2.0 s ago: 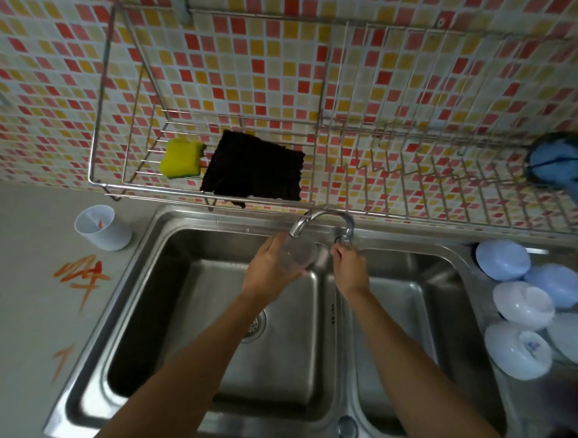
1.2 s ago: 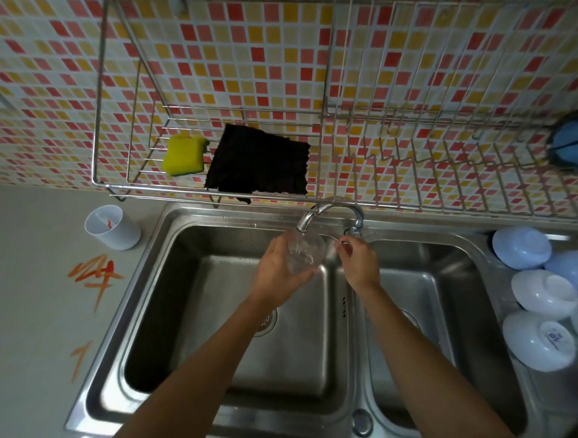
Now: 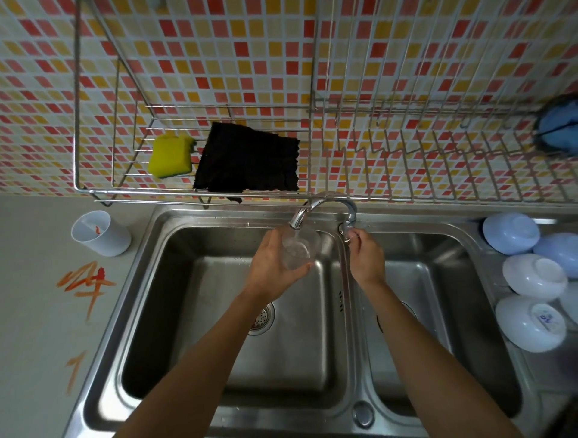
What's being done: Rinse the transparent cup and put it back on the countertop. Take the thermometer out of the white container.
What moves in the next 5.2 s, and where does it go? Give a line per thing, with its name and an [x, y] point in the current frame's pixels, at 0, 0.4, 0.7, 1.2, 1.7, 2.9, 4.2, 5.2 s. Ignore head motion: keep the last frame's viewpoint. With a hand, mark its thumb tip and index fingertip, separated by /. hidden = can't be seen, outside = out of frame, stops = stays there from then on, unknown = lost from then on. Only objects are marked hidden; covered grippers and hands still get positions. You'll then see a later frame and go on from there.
transparent cup: [299, 247] [286, 255] [268, 272] [250, 290] [254, 313] [225, 304] [39, 246] [56, 243]
left hand: [311, 264]/[290, 234] [302, 273]/[278, 244] [285, 290]/[260, 267] [269, 304]/[243, 284] [264, 332]/[249, 298] [225, 336]/[250, 308] [32, 259]/outside [68, 218]/[77, 209]
right hand: [354, 233]/[350, 231] [343, 288]/[354, 271] [346, 332]/[351, 306] [350, 335]/[351, 305] [348, 333]/[351, 305] [349, 330]/[352, 305] [93, 265]/[114, 229] [92, 255]/[121, 226]

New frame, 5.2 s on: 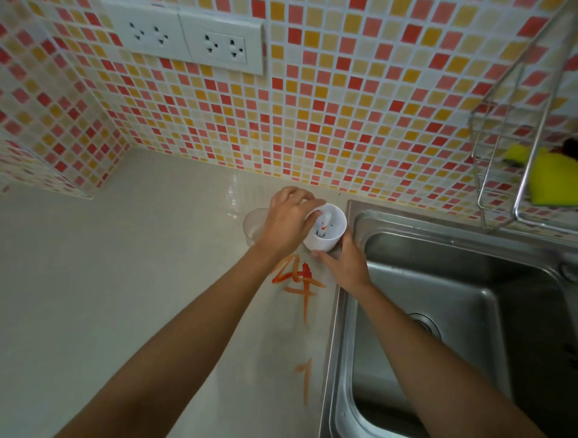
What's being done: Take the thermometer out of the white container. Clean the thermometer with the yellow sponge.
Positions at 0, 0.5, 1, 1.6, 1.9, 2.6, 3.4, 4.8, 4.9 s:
small white thermometer: [325, 226] [326, 226] [324, 227] [325, 220] [353, 234] [535, 313] [499, 283] [519, 302] [515, 300]
yellow sponge: [551, 176] [551, 176] [551, 176] [551, 176] [551, 176] [551, 176] outside [529, 307] [529, 307]
left hand: [315, 211]/[319, 201] [328, 213]/[332, 207] [321, 222]/[326, 208] [318, 208]/[317, 203] [344, 225]/[341, 217] [517, 296]/[524, 300] [487, 285]/[483, 283] [526, 296]/[521, 305] [527, 296]/[522, 307]
right hand: [310, 250]/[334, 222] [308, 248]/[334, 224] [308, 239]/[335, 217] [324, 255]/[352, 214] [382, 290]/[401, 262] outside outside [520, 323]/[529, 295] [521, 322]/[529, 294]

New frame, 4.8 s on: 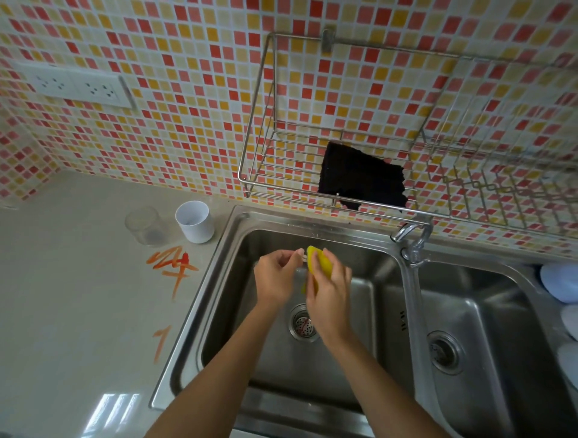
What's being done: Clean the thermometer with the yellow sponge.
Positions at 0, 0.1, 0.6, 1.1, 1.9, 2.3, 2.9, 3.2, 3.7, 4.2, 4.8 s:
yellow sponge: [317, 263] [315, 262] [316, 264] [321, 266] [311, 259] [323, 255] [316, 267] [308, 269] [314, 259] [317, 259] [308, 254]
left hand: [299, 250]/[302, 258] [300, 249]/[302, 259] [301, 252]/[302, 262] [297, 260]/[298, 257] [301, 257]/[302, 261] [303, 257]/[301, 257] [301, 264]/[302, 259] [299, 259]/[299, 263] [299, 254]/[300, 254] [295, 257]/[296, 272] [296, 252]/[300, 250]
right hand: [310, 275]/[312, 252] [307, 274]/[311, 251] [312, 278]/[312, 256] [315, 276]/[318, 252] [307, 275]/[307, 255] [322, 269]/[323, 250] [314, 275]/[315, 263] [304, 278]/[307, 258] [312, 270]/[315, 248] [315, 267]/[314, 256] [309, 269]/[309, 247]

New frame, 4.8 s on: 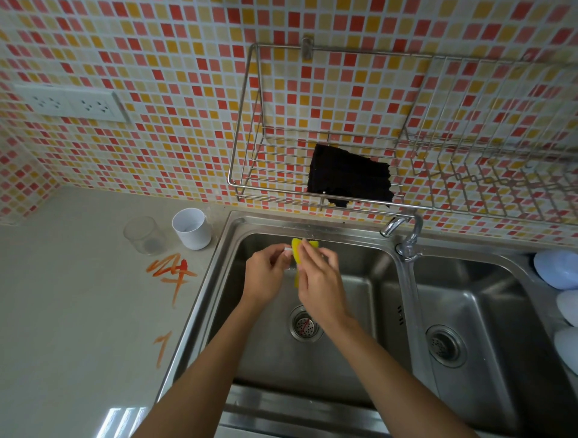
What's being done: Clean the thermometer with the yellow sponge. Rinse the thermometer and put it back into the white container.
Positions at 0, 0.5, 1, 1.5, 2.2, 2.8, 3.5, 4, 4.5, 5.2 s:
small white thermometer: [289, 250] [291, 250] [298, 256] [295, 255] [300, 255] [313, 271] [349, 254] [380, 255] [379, 250] [384, 253]
yellow sponge: [301, 252] [301, 249] [317, 263] [306, 248] [317, 252] [331, 274] [390, 288] [411, 272] [407, 268] [412, 278]
left hand: [289, 250]/[293, 248] [292, 250]/[297, 249] [285, 250]/[291, 251] [299, 255]/[294, 253] [297, 253]/[291, 250] [304, 269]/[300, 264] [336, 256]/[339, 253] [369, 255]/[375, 254] [369, 252]/[371, 247] [370, 253]/[374, 251]
right hand: [303, 267]/[301, 244] [299, 264]/[301, 243] [315, 266]/[317, 254] [307, 264]/[305, 245] [315, 267]/[316, 246] [329, 281]/[332, 267] [386, 279]/[384, 273] [408, 267]/[425, 252] [404, 264]/[412, 247] [407, 267]/[411, 265]

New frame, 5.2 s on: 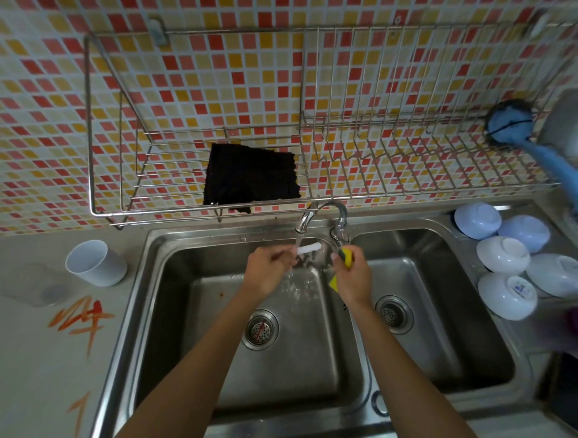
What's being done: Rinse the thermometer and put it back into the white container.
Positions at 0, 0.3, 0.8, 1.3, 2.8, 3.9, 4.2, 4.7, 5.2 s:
small white thermometer: [307, 248] [269, 253] [265, 258] [268, 257] [309, 245] [284, 249] [276, 252] [248, 286] [240, 296]
yellow sponge: [342, 266] [308, 270] [302, 252] hidden hidden [340, 254] [334, 255] [320, 276] [301, 294]
left hand: [293, 251]/[297, 248] [254, 259]/[257, 254] [250, 261]/[256, 263] [255, 259]/[260, 262] [299, 250]/[299, 242] [275, 255]/[273, 243] [266, 256]/[263, 246] [244, 283]/[243, 288] [239, 292]/[241, 296]
right hand: [336, 255]/[339, 252] [303, 258]/[298, 251] [301, 241]/[294, 254] [302, 231]/[302, 260] [335, 257]/[331, 271] [335, 245]/[336, 244] [334, 239]/[333, 232] [321, 259]/[318, 271] [290, 295]/[297, 275]

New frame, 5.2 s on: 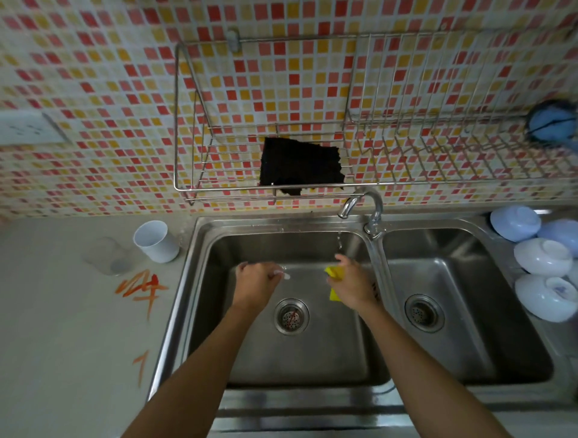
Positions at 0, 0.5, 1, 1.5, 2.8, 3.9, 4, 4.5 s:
small white thermometer: [283, 275] [236, 252] [191, 238] [173, 242] [137, 234] [145, 236] stops
yellow sponge: [335, 281] [282, 230] [235, 161] [229, 167] [244, 169] stops
left hand: [282, 270]/[283, 274] [235, 251]/[234, 249] [175, 229]/[177, 227] [158, 233]/[160, 231] [129, 226]/[136, 225] [141, 222]/[148, 218] [141, 223]/[147, 219] [144, 228]/[151, 221]
right hand: [327, 278]/[333, 262] [267, 225]/[280, 224] [212, 148]/[225, 149] [216, 155]/[226, 168] [125, 248]/[153, 222] [129, 246]/[152, 219] [130, 247]/[152, 219] [134, 248]/[155, 222]

